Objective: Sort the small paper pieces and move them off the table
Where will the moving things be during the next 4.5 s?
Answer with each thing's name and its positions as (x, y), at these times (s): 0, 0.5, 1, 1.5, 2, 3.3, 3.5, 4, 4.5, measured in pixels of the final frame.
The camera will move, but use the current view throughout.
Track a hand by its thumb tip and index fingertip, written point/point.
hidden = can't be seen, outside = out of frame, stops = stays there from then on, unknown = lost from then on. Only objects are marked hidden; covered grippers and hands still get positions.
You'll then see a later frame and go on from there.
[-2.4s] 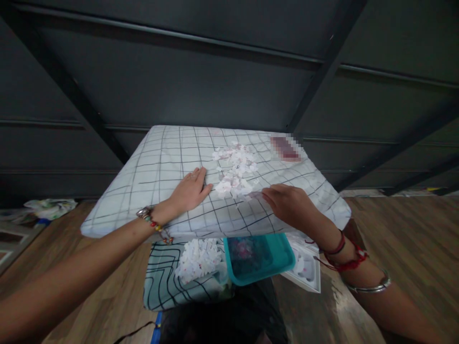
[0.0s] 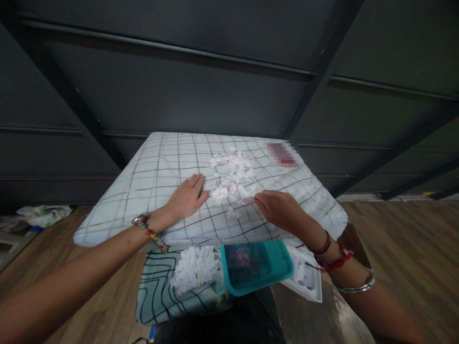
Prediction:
small clear pink plastic scraper: (248, 201) (253, 200) (239, 210) (221, 210) (217, 222) (240, 205) (240, 212) (223, 223) (205, 235)
right hand: (258, 201)/(262, 206) (262, 202)/(264, 207) (249, 212)/(250, 217) (228, 215)/(229, 219) (226, 224)/(228, 229) (250, 205)/(252, 211) (247, 213)/(249, 218) (234, 223)/(235, 228) (215, 237)/(217, 243)

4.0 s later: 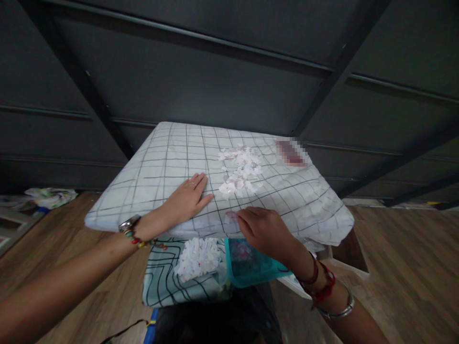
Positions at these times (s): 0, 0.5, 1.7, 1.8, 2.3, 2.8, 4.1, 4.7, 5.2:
small clear pink plastic scraper: (232, 216) (214, 227) (234, 211) (236, 209) (247, 211) (254, 219) (264, 228) (217, 224) (229, 187)
left hand: (213, 197)/(208, 179) (203, 200)/(200, 183) unknown
right hand: (243, 217)/(243, 222) (224, 229)/(225, 235) (240, 211)/(242, 216) (244, 210)/(245, 215) (255, 213)/(258, 220) (264, 221)/(264, 229) (273, 226)/(276, 236) (228, 228)/(231, 234) (235, 189)/(237, 194)

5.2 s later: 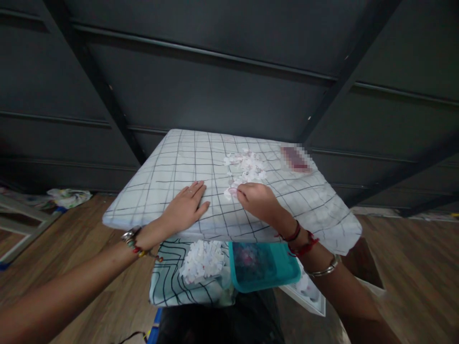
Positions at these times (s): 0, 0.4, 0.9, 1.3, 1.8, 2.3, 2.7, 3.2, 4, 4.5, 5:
small clear pink plastic scraper: (234, 191) (235, 190) (235, 192) (227, 208) (221, 211) (235, 220) (244, 218) (243, 211) (216, 218) (259, 193) (252, 196)
small clump of white paper pieces: (228, 195) (227, 199) (225, 211) (217, 218) (216, 220) (216, 220) (216, 220) (216, 220) (215, 225) hidden hidden
right hand: (239, 192)/(241, 198) (239, 194)/(243, 201) (241, 196)/(246, 204) (234, 207)/(239, 216) (230, 210)/(236, 219) (243, 219)/(250, 229) (253, 216)/(260, 226) (257, 215)/(257, 222) (229, 221)/(229, 228) (266, 195)/(266, 200) (264, 199)/(266, 205)

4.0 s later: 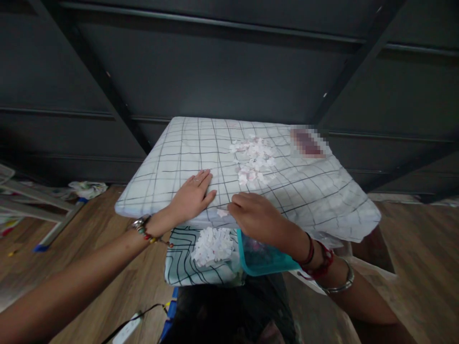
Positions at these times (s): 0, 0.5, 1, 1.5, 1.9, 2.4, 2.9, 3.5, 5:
small clear pink plastic scraper: (223, 206) (267, 180) (260, 183) (250, 182) (247, 179) (261, 191) (242, 206) (254, 182) (251, 181)
left hand: (215, 192)/(211, 175) (217, 191)/(215, 176) (242, 200)/(232, 179) (242, 201)/(232, 178) (242, 201)/(232, 179) (243, 201)/(233, 179) (220, 189)/(216, 174) (236, 193)/(228, 174) unknown
right hand: (236, 209)/(236, 216) (275, 182)/(275, 187) (272, 187)/(275, 193) (262, 183)/(263, 189) (258, 181)/(260, 186) (277, 193)/(276, 200) (254, 211)/(254, 218) (270, 182)/(268, 188) (264, 183)/(263, 188)

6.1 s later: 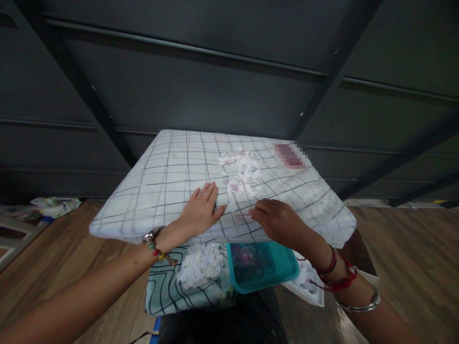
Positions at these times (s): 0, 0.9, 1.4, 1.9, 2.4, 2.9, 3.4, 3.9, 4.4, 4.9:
small clear pink plastic scraper: (243, 213) (261, 218) (227, 214) (240, 188) (237, 195) (241, 199) (242, 204) (246, 205) (248, 203) (247, 198)
right hand: (258, 216)/(255, 221) (271, 216)/(270, 221) (239, 215)/(238, 221) (251, 192)/(250, 197) (250, 197)/(248, 203) (254, 198)/(253, 205) (259, 208)/(257, 215) (261, 209)/(259, 215) (261, 201)/(261, 208) (262, 198)/(260, 205)

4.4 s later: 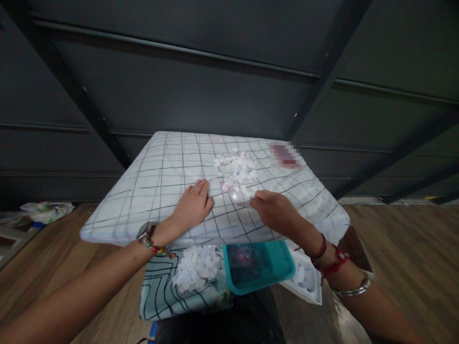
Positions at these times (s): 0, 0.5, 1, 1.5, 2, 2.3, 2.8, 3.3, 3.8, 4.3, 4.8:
small clear pink plastic scraper: (243, 204) (242, 199) (240, 195) (236, 201) (235, 212) (255, 229) (242, 199) (238, 199) (225, 212) (221, 214) (216, 207)
right hand: (256, 202)/(256, 209) (257, 199)/(255, 205) (253, 195)/(253, 202) (252, 203)/(250, 209) (247, 212)/(247, 215) (270, 228)/(267, 232) (253, 200)/(254, 204) (252, 199)/(251, 206) (239, 214)/(236, 221) (235, 212)/(233, 219) (230, 204)/(230, 211)

